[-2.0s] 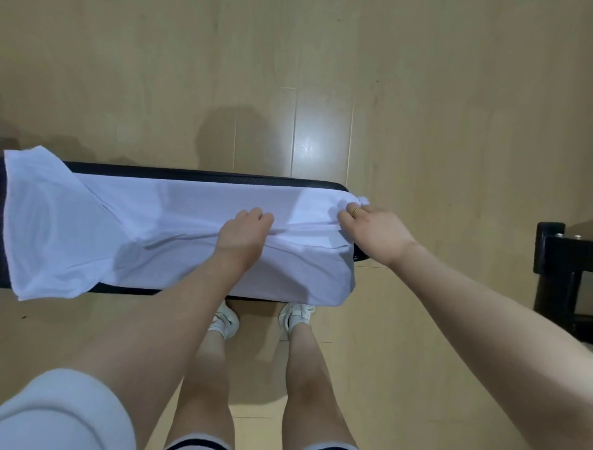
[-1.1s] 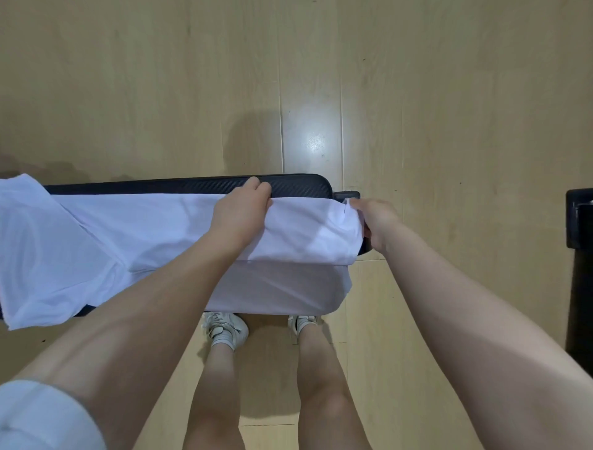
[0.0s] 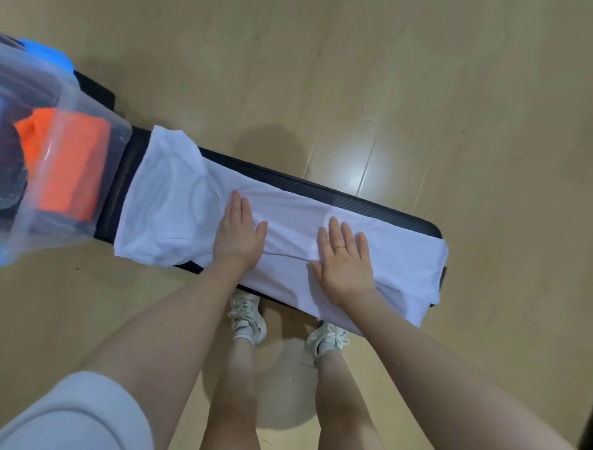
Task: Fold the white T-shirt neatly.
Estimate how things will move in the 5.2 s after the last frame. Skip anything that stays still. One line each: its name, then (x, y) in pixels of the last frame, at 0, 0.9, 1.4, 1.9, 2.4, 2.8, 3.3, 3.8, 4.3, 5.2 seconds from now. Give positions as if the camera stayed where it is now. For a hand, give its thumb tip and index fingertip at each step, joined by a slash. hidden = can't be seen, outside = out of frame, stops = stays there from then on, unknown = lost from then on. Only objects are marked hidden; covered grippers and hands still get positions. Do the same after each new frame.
white T-shirt: (276, 239) (223, 237) (211, 216) (229, 213) (240, 219) (226, 230) (230, 230) (207, 246) (194, 237) (217, 252)
left hand: (262, 218)/(241, 193) (168, 197)/(182, 184) (134, 159)/(148, 161) (139, 161)/(137, 161) (139, 265)/(150, 241) (86, 254)/(104, 260) (142, 260)/(111, 230) (107, 228)/(107, 239) (96, 210)/(104, 203) (143, 243)/(151, 240)
right hand: (314, 255)/(322, 221) (179, 140)/(176, 151) (164, 144)/(163, 141) (191, 212)/(197, 186) (205, 252)/(206, 243) (191, 250)/(199, 248) (165, 243)/(182, 214) (136, 175)/(138, 159) (161, 133)/(152, 140) (218, 169)/(187, 168)

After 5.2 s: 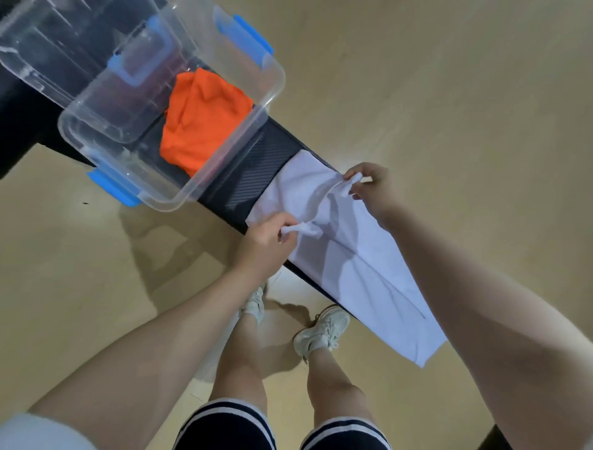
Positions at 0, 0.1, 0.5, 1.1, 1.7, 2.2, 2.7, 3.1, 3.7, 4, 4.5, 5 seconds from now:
white T-shirt: (350, 258) (349, 258) (365, 253) (369, 255) (360, 254) (368, 254) (389, 261) (369, 255) (335, 236) stops
left hand: (289, 230)/(294, 230) (306, 247)/(308, 246) (325, 272)/(331, 271) (353, 287)/(343, 249) (375, 341)/(397, 322) (414, 337)/(412, 342) (423, 334)/(422, 336) (372, 305)/(377, 305) (285, 237)/(287, 241) (274, 236)/(273, 233) (318, 262)/(305, 223) (318, 273)/(282, 260)
right hand: (358, 189)/(346, 183) (369, 213)/(360, 207) (368, 228)/(372, 230) (359, 249)/(364, 228) (446, 288)/(455, 276) (452, 288)/(454, 292) (465, 283)/(471, 281) (440, 252)/(431, 250) (353, 185)/(354, 191) (344, 177)/(342, 183) (333, 224)/(339, 199) (397, 233)/(400, 219)

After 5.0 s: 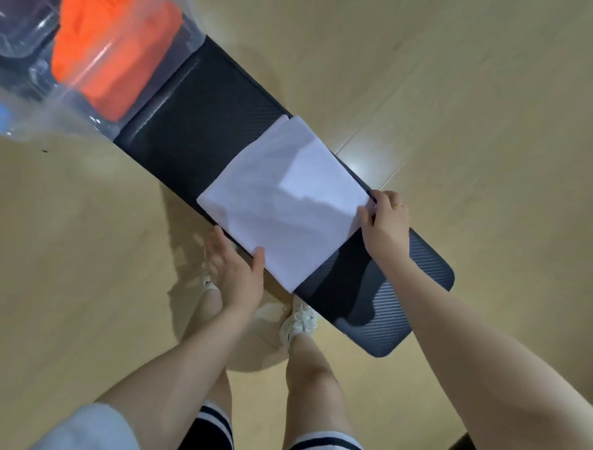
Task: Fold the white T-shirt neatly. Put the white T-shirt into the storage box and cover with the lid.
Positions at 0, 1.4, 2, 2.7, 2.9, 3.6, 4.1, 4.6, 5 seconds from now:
white T-shirt: (287, 202) (278, 218) (281, 210) (316, 231) (325, 246) (194, 230) outside outside (110, 19)
left hand: (260, 245)/(219, 226) (223, 216)/(206, 235) (255, 223)/(252, 189) (288, 239)/(294, 202) (301, 262)/(303, 227) (173, 261)/(162, 199) outside outside outside
right hand: (365, 205)/(373, 189) (330, 186)/(337, 199) (254, 218)/(266, 190) (341, 238)/(365, 224) (334, 249)/(356, 243) (210, 231)/(235, 146) outside outside (112, 24)/(154, 38)

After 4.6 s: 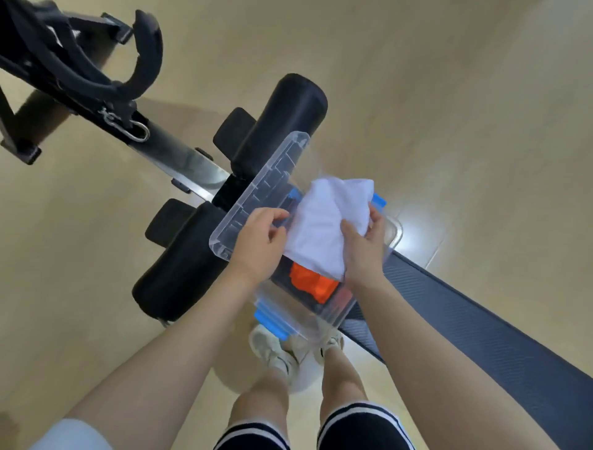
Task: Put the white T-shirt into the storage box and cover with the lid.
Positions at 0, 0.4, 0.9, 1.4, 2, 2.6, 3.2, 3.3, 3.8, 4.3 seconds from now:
white T-shirt: (327, 225) (325, 247) (330, 246) (326, 249) stops
clear plastic lid with blue handle: (264, 199) (264, 199) (264, 199) (277, 200) (293, 210) (324, 268) (323, 262) (321, 262) (328, 265) (324, 256)
left hand: (278, 226)/(286, 213) (277, 236)/(286, 221) (277, 244)/(291, 219) (253, 207)/(259, 177) (305, 229)/(291, 207) (300, 269)/(307, 228) (299, 272)/(305, 217) (299, 271)/(304, 217) (286, 257)/(281, 217) (271, 301)/(272, 312)
right hand: (344, 224)/(361, 205) (334, 254)/(350, 252) (305, 258)/(337, 238) (314, 251)/(323, 242) (347, 213)/(326, 213) (371, 259)/(381, 260) (363, 224)/(398, 198) (361, 206)/(386, 188) (363, 202)/(368, 190) (322, 294)/(325, 259)

